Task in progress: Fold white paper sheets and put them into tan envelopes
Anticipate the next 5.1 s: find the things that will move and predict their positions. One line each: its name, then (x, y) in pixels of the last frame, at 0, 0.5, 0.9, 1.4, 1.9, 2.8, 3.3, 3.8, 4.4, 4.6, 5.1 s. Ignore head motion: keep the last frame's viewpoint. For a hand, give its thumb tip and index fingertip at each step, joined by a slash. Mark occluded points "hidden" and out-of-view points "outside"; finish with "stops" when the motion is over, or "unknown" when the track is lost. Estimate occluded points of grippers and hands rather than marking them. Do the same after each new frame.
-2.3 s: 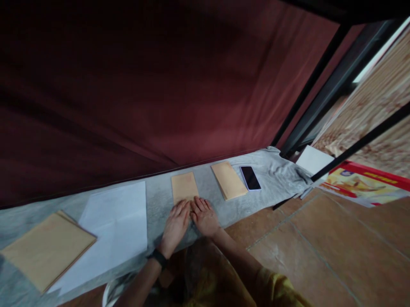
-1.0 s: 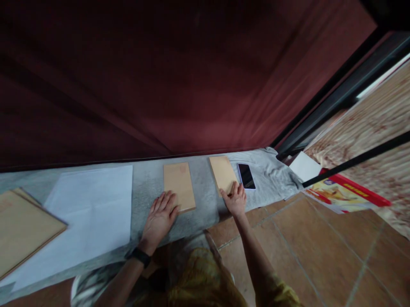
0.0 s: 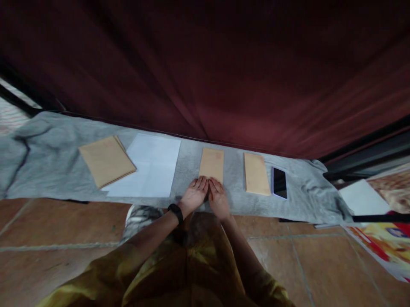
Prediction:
left hand: (203, 190)/(209, 182) (204, 198)/(210, 189) (206, 199)/(209, 190) (203, 198)/(209, 189) (202, 198)/(206, 189) (209, 199)/(211, 189) (206, 199)/(209, 189) (202, 200)/(204, 189) (223, 186)/(224, 177) (223, 182)/(224, 171) (221, 172)/(222, 161)
right hand: (211, 191)/(207, 180) (211, 193)/(208, 182) (216, 201)/(216, 188) (209, 197)/(209, 185) (213, 201)/(214, 189) (214, 201)/(214, 189) (210, 201)/(210, 189) (214, 201)/(213, 189) (214, 201)/(213, 192) (215, 200)/(213, 190) (215, 200)/(213, 188)

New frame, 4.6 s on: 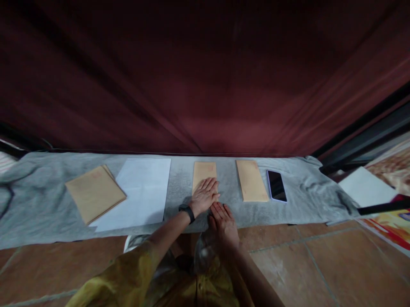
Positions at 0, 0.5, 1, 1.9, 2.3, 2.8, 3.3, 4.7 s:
left hand: (219, 195)/(219, 183) (216, 185)/(215, 173) (214, 174)/(212, 165) (197, 216)/(201, 204) (195, 211)/(200, 205) stops
right hand: (212, 217)/(209, 206) (212, 217)/(208, 204) (212, 216)/(209, 203) (213, 217)/(209, 205) (213, 217)/(208, 206) (214, 214)/(209, 206) (213, 212)/(209, 205) (213, 207)/(211, 206)

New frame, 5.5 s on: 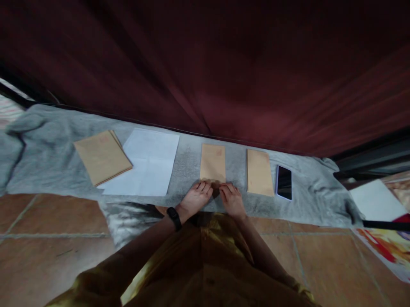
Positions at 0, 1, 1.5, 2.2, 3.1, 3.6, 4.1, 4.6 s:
right hand: (222, 191)/(218, 191) (207, 169)/(205, 159) (214, 178)/(209, 175) (220, 189)/(217, 188) (220, 188)/(218, 188) (220, 188)/(219, 187) (222, 188)/(218, 186) (214, 196)/(211, 186)

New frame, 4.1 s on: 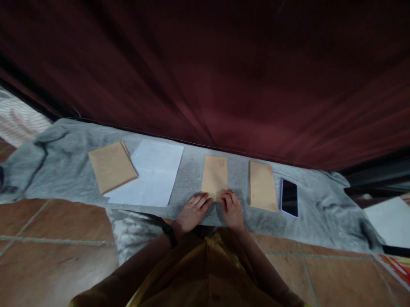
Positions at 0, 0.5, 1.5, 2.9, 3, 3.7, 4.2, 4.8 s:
left hand: (204, 207)/(212, 201) (204, 208)/(211, 201) (206, 215)/(213, 203) (202, 214)/(208, 199) (203, 214)/(208, 199) (217, 217)/(220, 202) (206, 212)/(209, 199) (201, 204)/(210, 199)
right hand: (224, 200)/(220, 198) (215, 208)/(212, 198) (212, 214)/(211, 199) (205, 216)/(208, 200) (209, 216)/(211, 200) (220, 214)/(221, 200) (222, 214)/(223, 200) (214, 213)/(213, 199)

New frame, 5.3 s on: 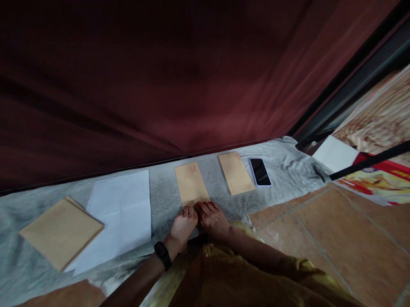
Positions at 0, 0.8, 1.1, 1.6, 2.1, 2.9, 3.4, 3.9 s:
tan envelope: (192, 184) (190, 183) (194, 168) (200, 178) (196, 185) stops
left hand: (189, 217)/(192, 214) (185, 214)/(192, 208) (176, 209)/(161, 195) (204, 205)/(206, 203) (194, 210)/(193, 213) (206, 222)/(205, 207) (203, 225)/(198, 209) (210, 222)/(207, 205)
right hand: (199, 219)/(195, 209) (197, 209)/(195, 207) (209, 187)/(204, 186) unknown

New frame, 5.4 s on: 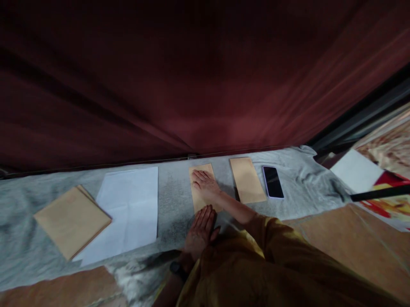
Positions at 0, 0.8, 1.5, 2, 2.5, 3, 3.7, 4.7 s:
left hand: (216, 228)/(216, 212) (217, 227)/(215, 213) (207, 230)/(204, 215) (219, 228)/(216, 212) (211, 229)/(208, 213) (216, 226)/(216, 210) (205, 232)/(201, 215) (215, 226)/(214, 213)
right hand: (194, 184)/(192, 175) (208, 200)/(204, 189) (223, 227)/(217, 215) (222, 226)/(217, 212) (224, 225)/(220, 211) (220, 227)/(214, 213) (225, 224)/(219, 212) (224, 223)/(218, 211)

